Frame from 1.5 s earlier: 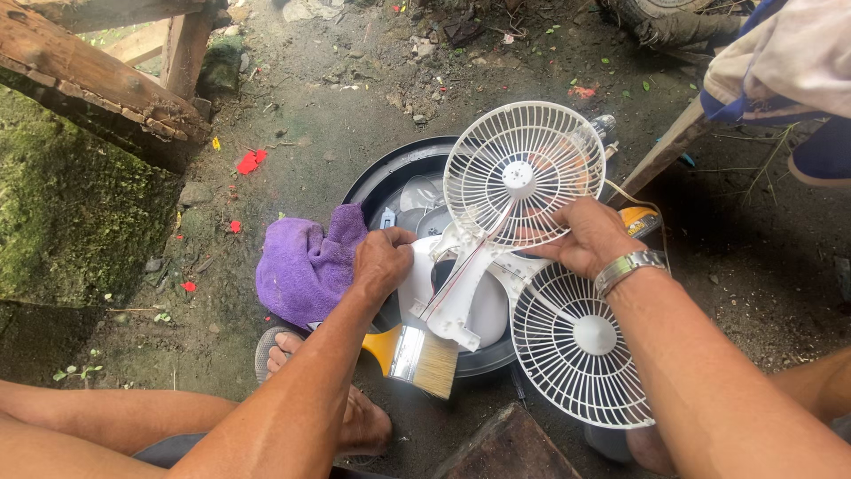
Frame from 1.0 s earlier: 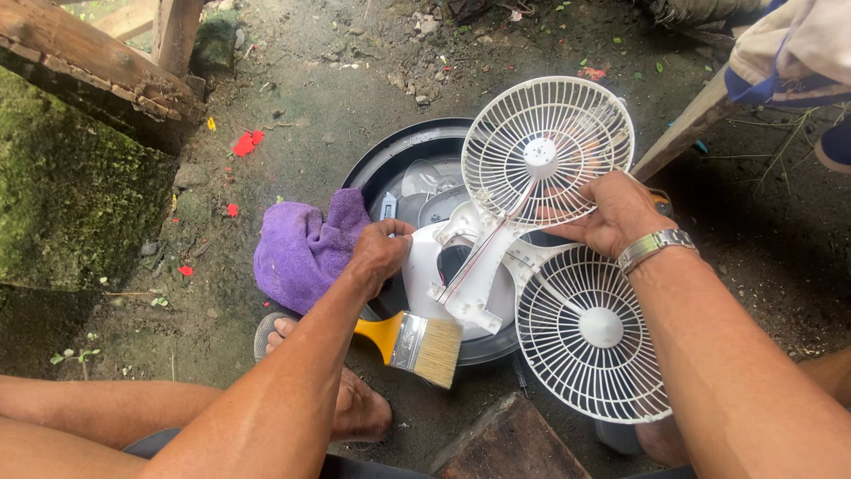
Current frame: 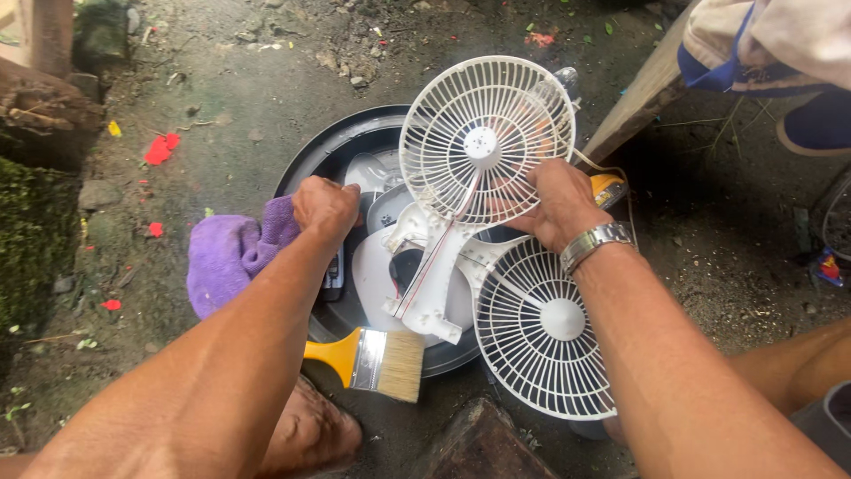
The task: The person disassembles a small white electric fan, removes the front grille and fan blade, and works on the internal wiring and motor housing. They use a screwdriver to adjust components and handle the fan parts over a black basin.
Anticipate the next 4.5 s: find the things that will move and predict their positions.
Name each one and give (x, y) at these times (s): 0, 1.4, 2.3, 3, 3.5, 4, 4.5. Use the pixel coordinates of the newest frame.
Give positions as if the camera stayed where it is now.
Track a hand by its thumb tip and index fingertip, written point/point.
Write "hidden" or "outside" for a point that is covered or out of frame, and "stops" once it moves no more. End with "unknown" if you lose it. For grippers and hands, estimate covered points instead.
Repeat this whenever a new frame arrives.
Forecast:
white twin-grille fan assembly: (487, 237) (480, 235) (476, 237) (461, 238) stops
left hand: (351, 189)/(348, 198) (353, 264)/(354, 272) (356, 283)/(351, 289) (340, 257)/(341, 252) (367, 176)/(369, 163) (433, 158)/(422, 152) (440, 156)/(427, 143)
right hand: (533, 176)/(522, 166) (527, 170)/(517, 163) (503, 177)/(495, 164) (485, 183)/(477, 171) (483, 181)/(473, 165) (483, 186)/(472, 172) (485, 189)/(479, 176)

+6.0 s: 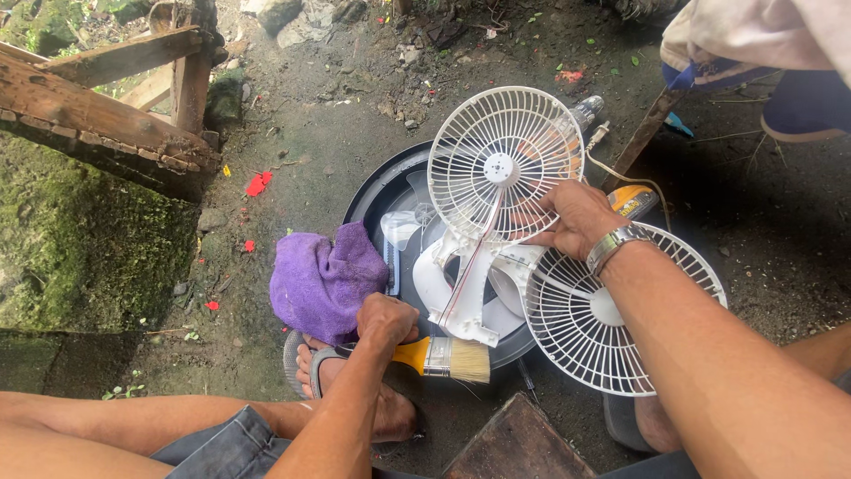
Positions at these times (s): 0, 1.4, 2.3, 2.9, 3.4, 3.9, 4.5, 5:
small blue-handled screwdriver: hidden hidden (438, 171) (463, 177) (464, 176) (465, 178) (482, 155) (494, 157)
left hand: (411, 313)/(410, 317) (408, 282)/(401, 277) (422, 172)/(418, 179) (454, 177)/(448, 180) (457, 176)/(448, 179) (458, 177)/(449, 180) (477, 147)/(482, 128) (489, 144)/(493, 130)

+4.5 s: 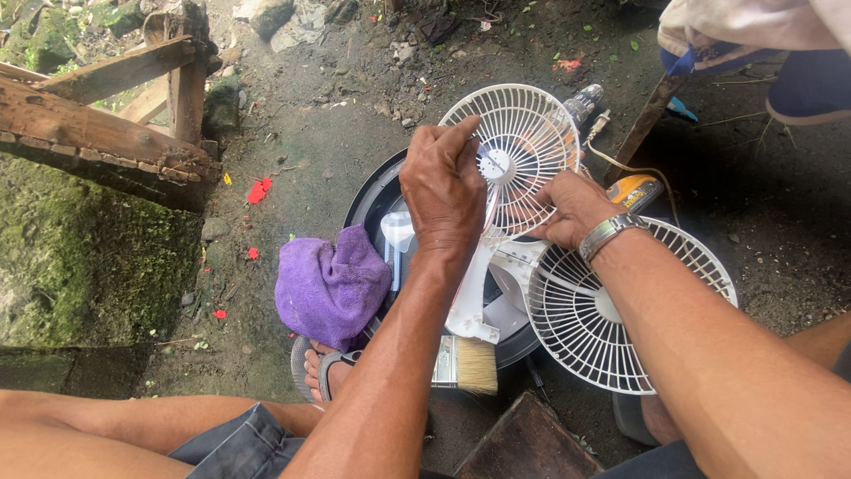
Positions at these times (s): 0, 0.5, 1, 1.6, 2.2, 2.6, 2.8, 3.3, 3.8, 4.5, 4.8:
left hand: (472, 138)/(477, 119) (484, 135)/(487, 120) (477, 128)/(479, 124) (474, 127)/(470, 122) (476, 121)/(472, 118) (479, 123)/(475, 115) (477, 125)/(475, 118) (476, 123)/(478, 119) (475, 119)/(474, 120) (481, 123)/(479, 126) (485, 130)/(479, 137)
right hand: (539, 195)/(531, 178) (537, 198)/(528, 179) (535, 201)/(529, 187) (535, 203)/(530, 188) (531, 200)/(527, 188) (532, 201)/(525, 188) (533, 204)/(529, 190) (532, 205)/(530, 193) (531, 205)/(520, 190) (526, 187)/(563, 166) (509, 159)/(586, 154)

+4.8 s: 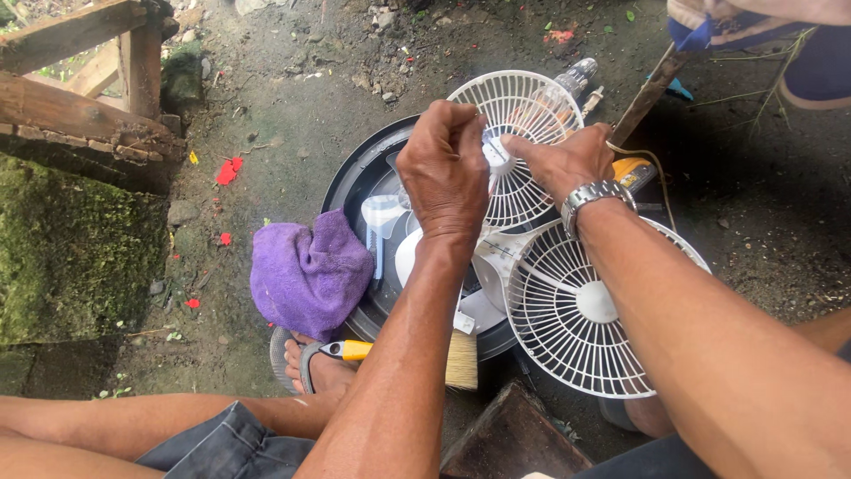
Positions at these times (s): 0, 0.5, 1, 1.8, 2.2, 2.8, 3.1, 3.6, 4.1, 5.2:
small blue-handled screwdriver: (485, 137) (486, 135) (493, 135) (491, 130) (485, 132) (427, 170) (419, 156) (434, 127) (452, 129) (475, 133)
left hand: (479, 114)/(472, 122) (474, 121)/(479, 121) (489, 111)/(483, 121) (483, 111)/(486, 98) (472, 117)/(477, 103) (399, 149)/(403, 142) (385, 140)/(388, 132) (413, 107)/(417, 102) (438, 111)/(441, 102) (470, 106)/(478, 101)
right hand: (502, 145)/(582, 140) (500, 151)/(578, 140) (503, 152)/(579, 142) (506, 152)/(576, 140) (509, 149)/(577, 145) (512, 144)/(563, 127) (513, 146)/(554, 122) (510, 156)/(577, 149) stops

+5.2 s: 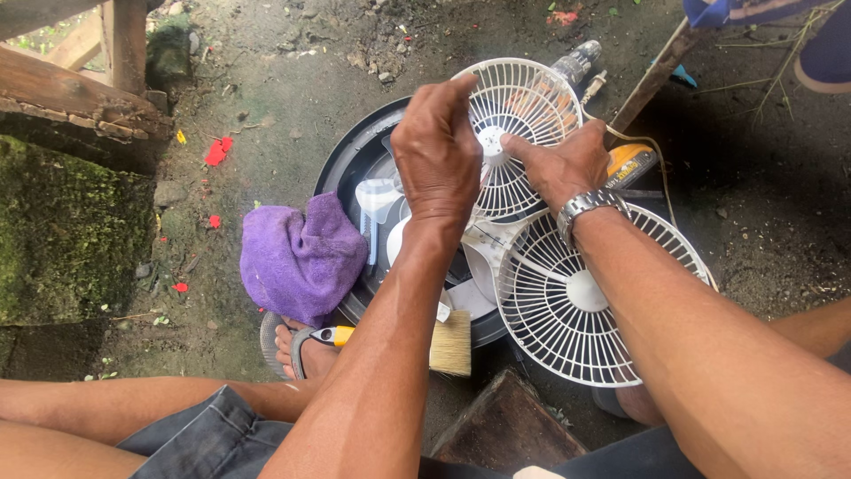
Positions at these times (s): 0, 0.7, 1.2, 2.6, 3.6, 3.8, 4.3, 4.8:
left hand: (465, 89)/(474, 84) (461, 88)/(465, 83) (452, 92)/(454, 82) (459, 85)/(456, 96) (453, 95)/(458, 90) (449, 91)/(453, 84) (448, 98)/(451, 81) (461, 85)/(459, 91)

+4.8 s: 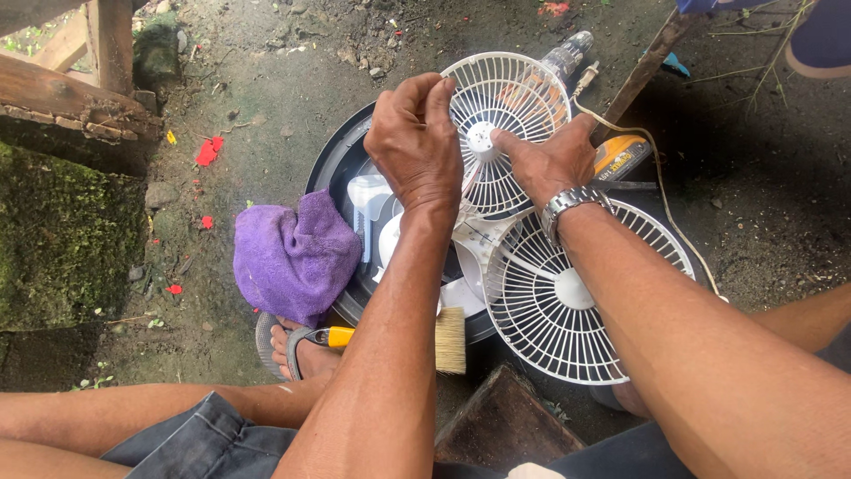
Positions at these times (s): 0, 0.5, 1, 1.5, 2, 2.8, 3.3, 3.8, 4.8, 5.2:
white twin-grille fan assembly: (492, 226) (490, 224) (492, 227) (489, 227) (491, 226) (505, 214) stops
clear plastic fan blade: hidden hidden hidden hidden hidden (395, 170) (395, 170) (395, 170) (348, 182) (359, 206)
left hand: (444, 80)/(443, 86) (435, 87)/(436, 75) (443, 88)/(436, 71) (439, 98)/(431, 76) (439, 93)/(444, 96) (383, 189)/(381, 185) (384, 211)/(369, 229) (390, 219)/(386, 249) (313, 197)/(313, 205) (333, 198)/(332, 206)
right hand: (493, 139)/(563, 127) (496, 134)/(561, 126) (497, 140)/(560, 129) (492, 140)/(562, 132) (493, 140)/(563, 132) (528, 126)/(591, 113) (536, 122)/(596, 105) (529, 129)/(588, 109) (521, 129)/(583, 112) (515, 131)/(582, 111)

